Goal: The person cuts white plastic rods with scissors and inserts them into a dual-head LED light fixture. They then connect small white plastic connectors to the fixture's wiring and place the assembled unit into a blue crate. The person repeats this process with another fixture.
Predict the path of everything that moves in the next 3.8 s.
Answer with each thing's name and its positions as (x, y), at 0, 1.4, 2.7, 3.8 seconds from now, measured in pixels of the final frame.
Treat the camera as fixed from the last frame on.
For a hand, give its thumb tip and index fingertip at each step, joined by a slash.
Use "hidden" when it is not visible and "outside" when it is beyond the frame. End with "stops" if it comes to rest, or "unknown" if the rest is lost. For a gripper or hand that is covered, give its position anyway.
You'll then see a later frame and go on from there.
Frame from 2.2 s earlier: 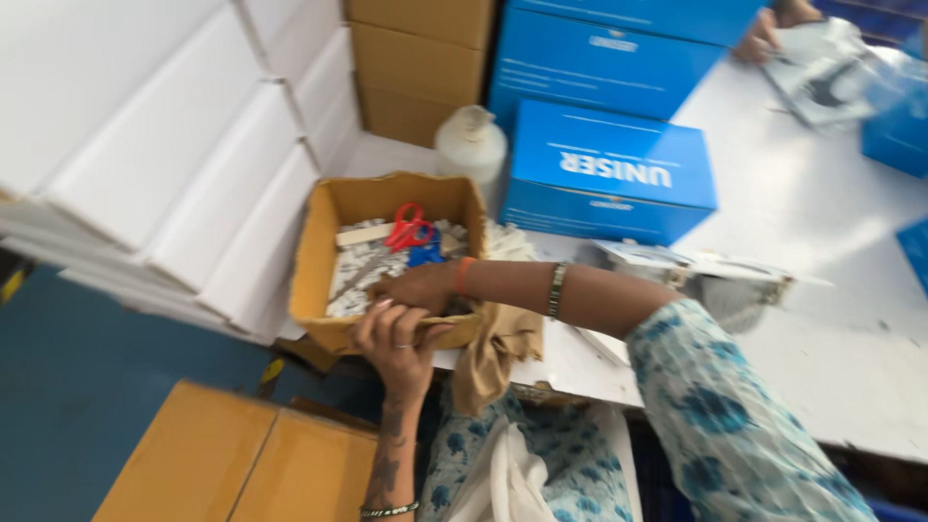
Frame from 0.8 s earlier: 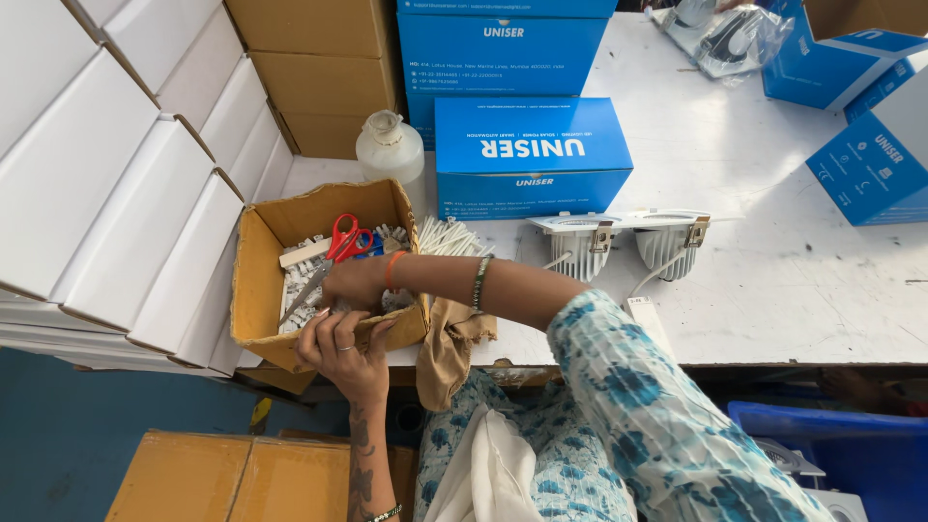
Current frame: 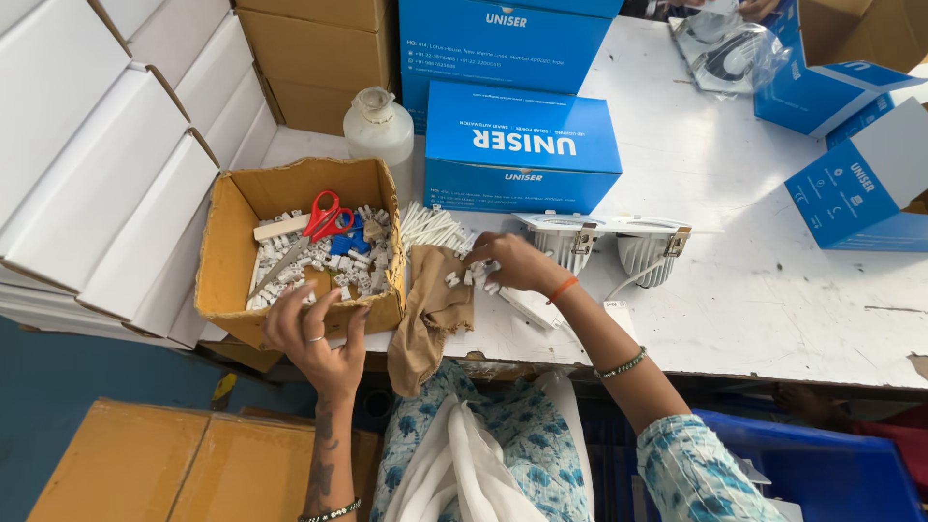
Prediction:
left hand: (368, 304)/(336, 295) (589, 355)/(596, 353) (592, 349)/(592, 345) (589, 358)/(598, 357)
right hand: (489, 278)/(464, 264) (611, 361)/(610, 349) (619, 355)/(615, 343) (613, 369)/(612, 354)

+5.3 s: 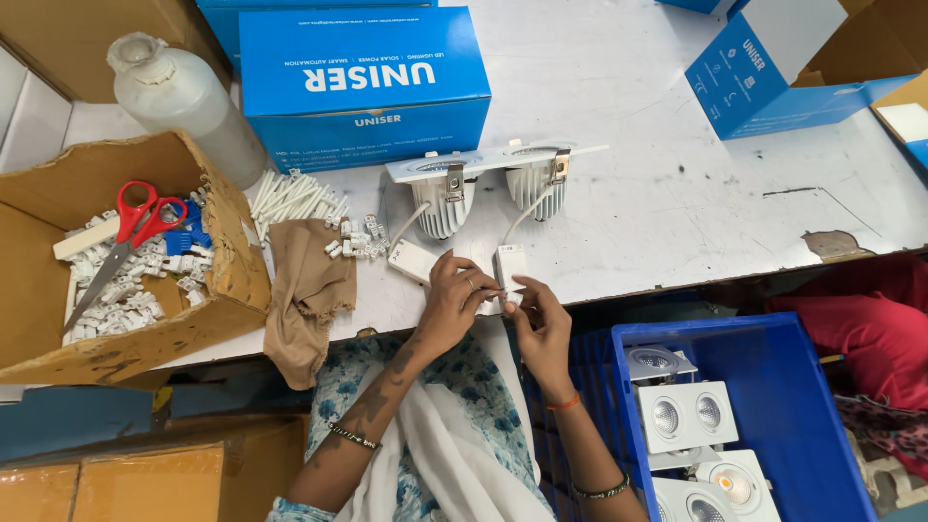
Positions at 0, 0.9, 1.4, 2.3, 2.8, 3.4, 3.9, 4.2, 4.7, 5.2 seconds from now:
small white wire connector: hidden hidden hidden hidden (387, 234) (585, 362) (560, 343) (559, 338) (570, 333) (566, 335)
left hand: (490, 292)/(494, 288) (489, 296)/(494, 295) (491, 295)/(495, 296) (331, 291)/(331, 270) (371, 324)/(376, 307) (534, 357)/(546, 354) (544, 345)/(552, 343) (544, 335)/(553, 334) (545, 324)/(548, 324) (545, 323)/(549, 322)
right hand: (507, 303)/(510, 288) (506, 307)/(505, 294) (500, 303)/(504, 290) (454, 289)/(445, 273) (388, 244)/(385, 228) (580, 362)/(583, 351) (560, 351)/(560, 342) (558, 342)/(557, 333) (571, 336)/(569, 322) (562, 341)/(568, 322)

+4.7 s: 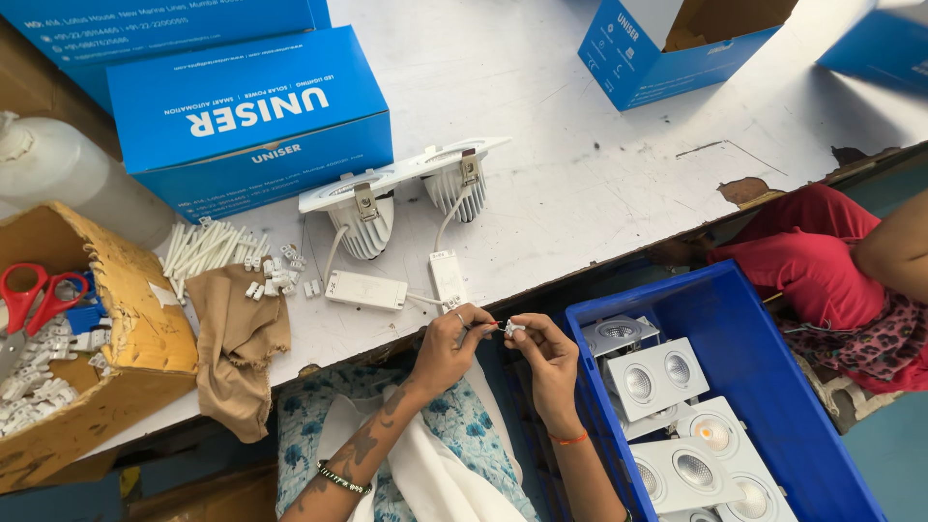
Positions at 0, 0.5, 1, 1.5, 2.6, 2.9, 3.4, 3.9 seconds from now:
small white wire connector: (513, 329) (511, 331) (510, 323) (513, 337) (519, 336) (520, 334) (578, 314) (555, 325)
white LED driver with cable: (448, 277) (445, 276) (447, 276) (443, 275) (446, 278) (448, 278) (491, 287) (477, 287)
brown cloth: (236, 344) (236, 344) (236, 344) (236, 344) (236, 344) (236, 344) (236, 344) (217, 303)
left hand: (488, 325)/(492, 324) (488, 324)/(492, 323) (490, 323)/(495, 321) (496, 326)/(498, 324) (494, 331)/(498, 328) (499, 332)/(504, 330) (365, 353)/(359, 335) (211, 328)/(211, 288)
right hand: (515, 332)/(511, 318) (508, 338)/(510, 318) (500, 330)/(508, 305) (509, 337)/(506, 318) (516, 339)/(513, 329) (515, 337)/(512, 329) (569, 315)/(574, 300) (533, 320)/(540, 300)

